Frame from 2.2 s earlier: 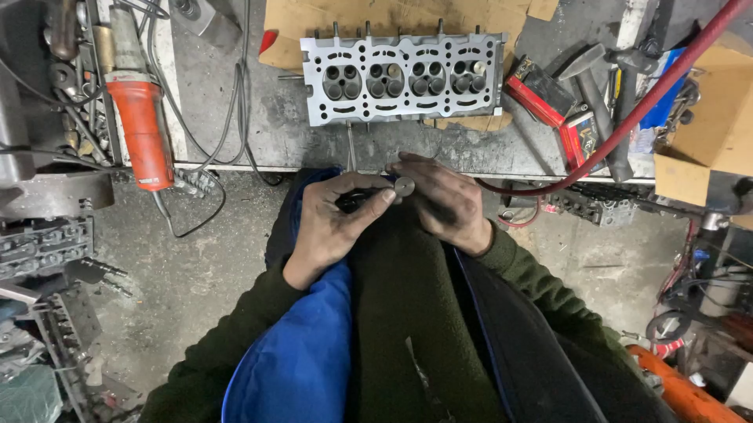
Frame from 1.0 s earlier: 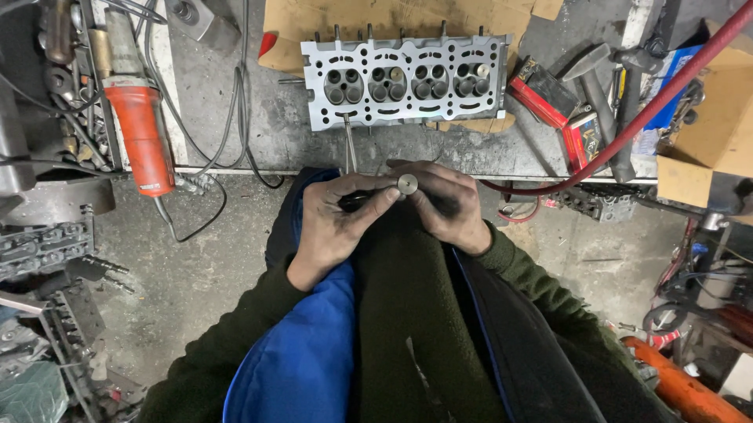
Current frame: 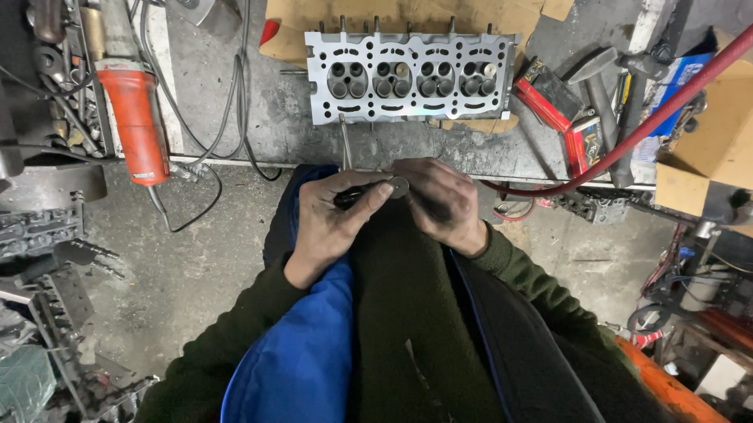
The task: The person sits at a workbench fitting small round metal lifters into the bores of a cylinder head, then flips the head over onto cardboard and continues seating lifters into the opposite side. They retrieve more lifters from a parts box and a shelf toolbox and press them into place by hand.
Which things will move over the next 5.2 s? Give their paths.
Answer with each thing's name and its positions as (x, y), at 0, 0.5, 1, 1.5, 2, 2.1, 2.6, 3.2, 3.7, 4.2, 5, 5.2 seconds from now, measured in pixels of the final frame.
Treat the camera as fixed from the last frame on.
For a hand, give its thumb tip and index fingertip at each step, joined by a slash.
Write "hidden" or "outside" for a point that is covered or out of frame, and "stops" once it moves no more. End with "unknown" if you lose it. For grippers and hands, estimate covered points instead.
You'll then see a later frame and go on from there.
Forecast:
steel engine valve: (399, 186) (414, 182) (435, 186) (516, 212) (604, 249) (614, 251) (591, 88) (448, 80) (440, 75) (431, 70) stops
steel engine valve: hidden hidden hidden hidden hidden hidden hidden hidden (407, 153) (406, 156) (422, 183) (430, 183)
steel engine valve: (349, 196) (366, 200) (383, 201) (448, 242) (507, 270) (515, 268) (460, 215) (386, 187) (379, 179) (376, 184) (380, 206) (382, 207)
left hand: (387, 190)/(385, 177) (405, 196)/(404, 184) (423, 198)/(420, 179) (493, 223)/(492, 201) (559, 251)/(558, 229) (564, 251)/(564, 228) (493, 203)/(510, 175) (417, 174)/(422, 144) (402, 173)/(419, 131) (407, 173)/(413, 137) (419, 198)/(427, 156) (424, 200)/(437, 159)
right hand: (407, 189)/(398, 174) (423, 186)/(421, 172) (427, 189)/(426, 173) (493, 198)/(481, 181) (545, 220)/(562, 204) (555, 225)/(577, 207) (559, 79)/(576, 83) (444, 87)/(447, 73) (427, 93)/(433, 42) (410, 159)/(390, 148) (425, 178)/(423, 166) (422, 173)/(442, 172)

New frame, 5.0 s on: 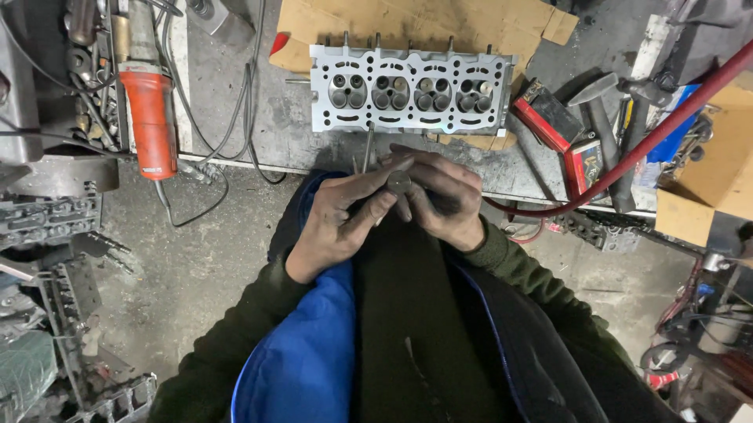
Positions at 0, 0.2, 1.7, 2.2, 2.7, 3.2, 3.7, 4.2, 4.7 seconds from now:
steel engine valve: (398, 182) (403, 182) (481, 92) (470, 84) stops
steel engine valve: hidden hidden hidden hidden (415, 162) (418, 165) (406, 153) (392, 137) (403, 97)
steel engine valve: (356, 202) (356, 202) (384, 176) (379, 168) (374, 168) (367, 176) (348, 166) (336, 152) (329, 139)
left hand: (394, 196)/(404, 157) (396, 198)/(411, 159) (408, 177)/(435, 152) (403, 165)/(428, 145) (406, 166)/(414, 125) (404, 172)/(412, 132) (386, 159)/(392, 123) (372, 143)/(379, 113) (338, 150)/(355, 115)
right hand: (406, 181)/(404, 168) (403, 176)/(423, 176) (478, 93)/(480, 87) (455, 93)/(476, 53) (426, 170)/(424, 156) (422, 173)/(418, 165) (413, 145)/(417, 151) (405, 148)/(401, 125) (394, 99)/(394, 85)

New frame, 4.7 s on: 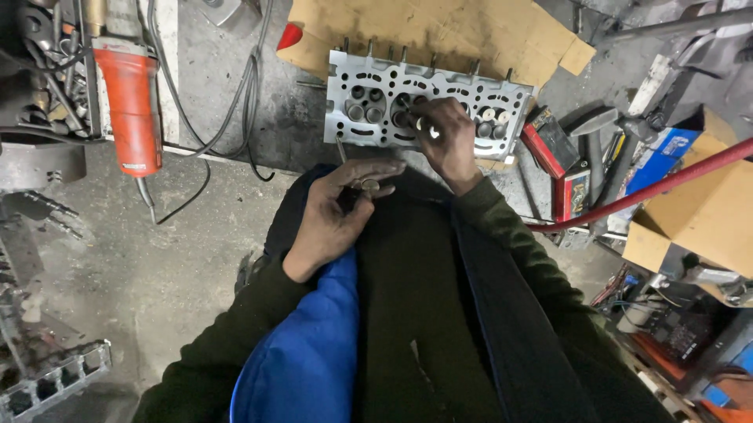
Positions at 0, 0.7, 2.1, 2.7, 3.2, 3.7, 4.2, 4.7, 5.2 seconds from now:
steel engine valve: (424, 123) (410, 110) (407, 104) stops
steel engine valve: hidden (367, 179) (411, 196) (430, 211) (430, 211) (434, 213) (452, 206) (480, 136) (472, 115)
steel engine valve: (362, 186) (351, 184) (345, 219) (374, 232) (374, 228) (376, 229) (391, 233) (406, 209) (410, 213)
left hand: (369, 197)/(392, 166) (329, 182)/(377, 151) (386, 207)/(388, 185) (421, 230)/(425, 207) (420, 229)/(424, 207) (424, 227)/(428, 205) (441, 240)/(445, 224) (413, 206)/(440, 169) (414, 195)/(439, 168)
right hand: (413, 122)/(415, 109) (412, 115)/(410, 99) (420, 204)/(411, 189) (429, 210)/(422, 198) (428, 211)/(427, 203) (433, 216)/(428, 196) (454, 196)/(458, 195) (474, 134)/(476, 128) (469, 119)/(473, 114)

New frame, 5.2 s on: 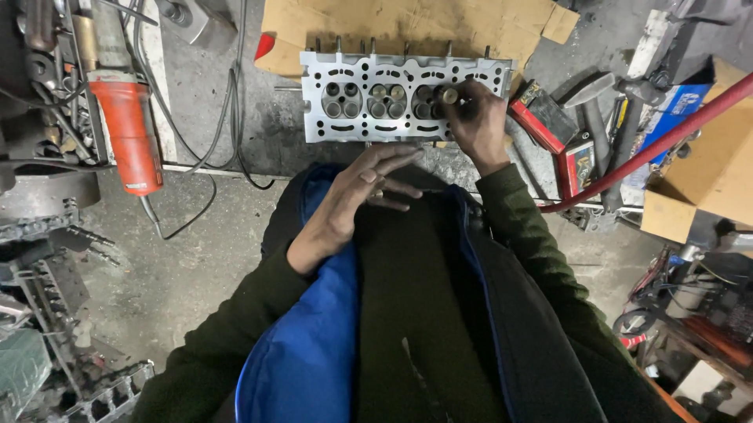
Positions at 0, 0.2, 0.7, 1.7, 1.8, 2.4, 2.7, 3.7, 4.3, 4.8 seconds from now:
steel engine valve: (379, 181) (373, 186) (372, 192) (393, 190) (386, 187) (383, 177) (384, 167) (364, 96) (335, 91) (335, 91)
steel engine valve: (375, 193) (371, 197) (369, 205) (329, 207) (325, 205) (313, 191) (311, 183) (278, 125) (276, 129) (312, 147)
left hand: (368, 171)/(406, 147) (344, 171)/(407, 147) (325, 186)/(403, 149) (377, 199)/(382, 180) (374, 200)/(380, 176) (363, 188)/(369, 172) (360, 182)/(367, 164) (261, 115)/(312, 123) (232, 108)/(300, 125) (247, 139)/(341, 115)
right hand: (446, 100)/(451, 95) (447, 106)/(448, 101) (438, 104)/(477, 47) (403, 189)/(393, 177) (400, 190)/(394, 178) (392, 180)/(379, 162) (384, 163)/(387, 161) (363, 104)/(360, 88) (342, 118)/(332, 76) (340, 165)/(330, 111)

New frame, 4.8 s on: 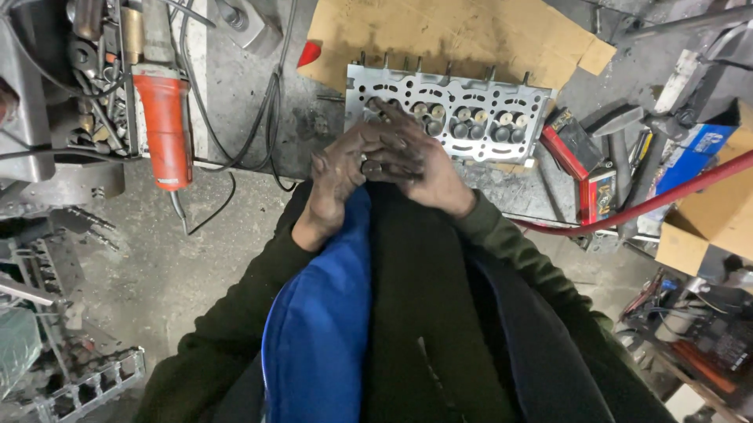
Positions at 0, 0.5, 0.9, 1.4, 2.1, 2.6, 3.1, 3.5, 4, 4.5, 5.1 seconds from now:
steel engine valve: (369, 167) (426, 208) (440, 209) (442, 205) (438, 190) (434, 189) (441, 188) (417, 129) (395, 113) (390, 106) (390, 106)
left hand: (313, 159)/(394, 135) (412, 218)/(415, 206) (435, 231)/(442, 208) (433, 219)/(439, 199) (423, 196)/(430, 180) (417, 192)/(424, 182) (417, 208)/(420, 198) (343, 111)/(333, 102) (375, 116)/(342, 78) (363, 117)/(326, 83) (386, 111)/(340, 92)
right hand: (378, 179)/(373, 126) (432, 204)/(420, 190) (442, 214)/(433, 198) (445, 207)/(440, 197) (434, 195)/(430, 184) (438, 192)/(436, 180) (437, 175)/(447, 170) (415, 128)/(415, 119) (401, 119)/(401, 110) (401, 120)/(396, 90) (528, 100)/(542, 100)

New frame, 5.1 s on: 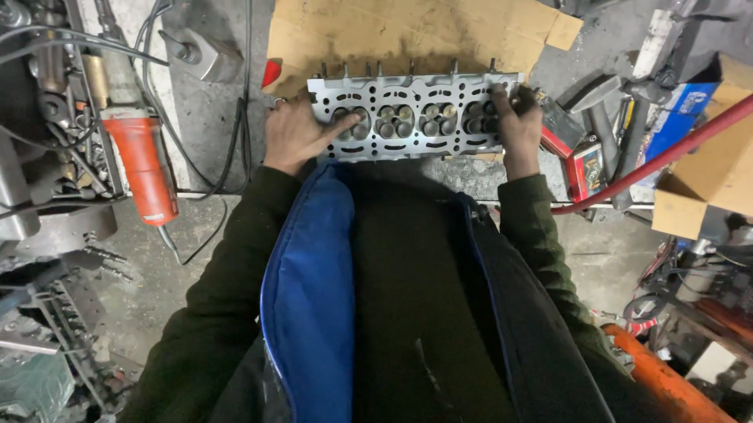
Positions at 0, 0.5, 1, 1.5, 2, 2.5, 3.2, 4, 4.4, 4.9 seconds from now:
aluminium cylinder head: (414, 118) (416, 174) (398, 209) (405, 194) (415, 214) stops
flat cardboard sheet: (412, 42) (412, 42) (412, 42) (412, 42) (407, 57) (432, 83) (427, 70) (411, 156) (398, 167) (399, 182)
left hand: (357, 118)/(310, 104) (333, 150)/(303, 158) (325, 162)/(302, 176) (334, 144)/(297, 151) (376, 135)/(368, 121) (377, 117)/(374, 85) (385, 176)/(362, 154) (408, 171)/(403, 120) (396, 204)/(399, 143) (389, 194)/(363, 173)
right hand: (501, 88)/(516, 86) (511, 168)/(510, 156) (489, 204)/(479, 197) (491, 158)/(505, 140) (450, 29)/outside (500, 76)/(508, 43) (597, 73)/(636, 5) (431, 187)/(455, 126) (430, 200)/(435, 156) (435, 202)/(453, 175)

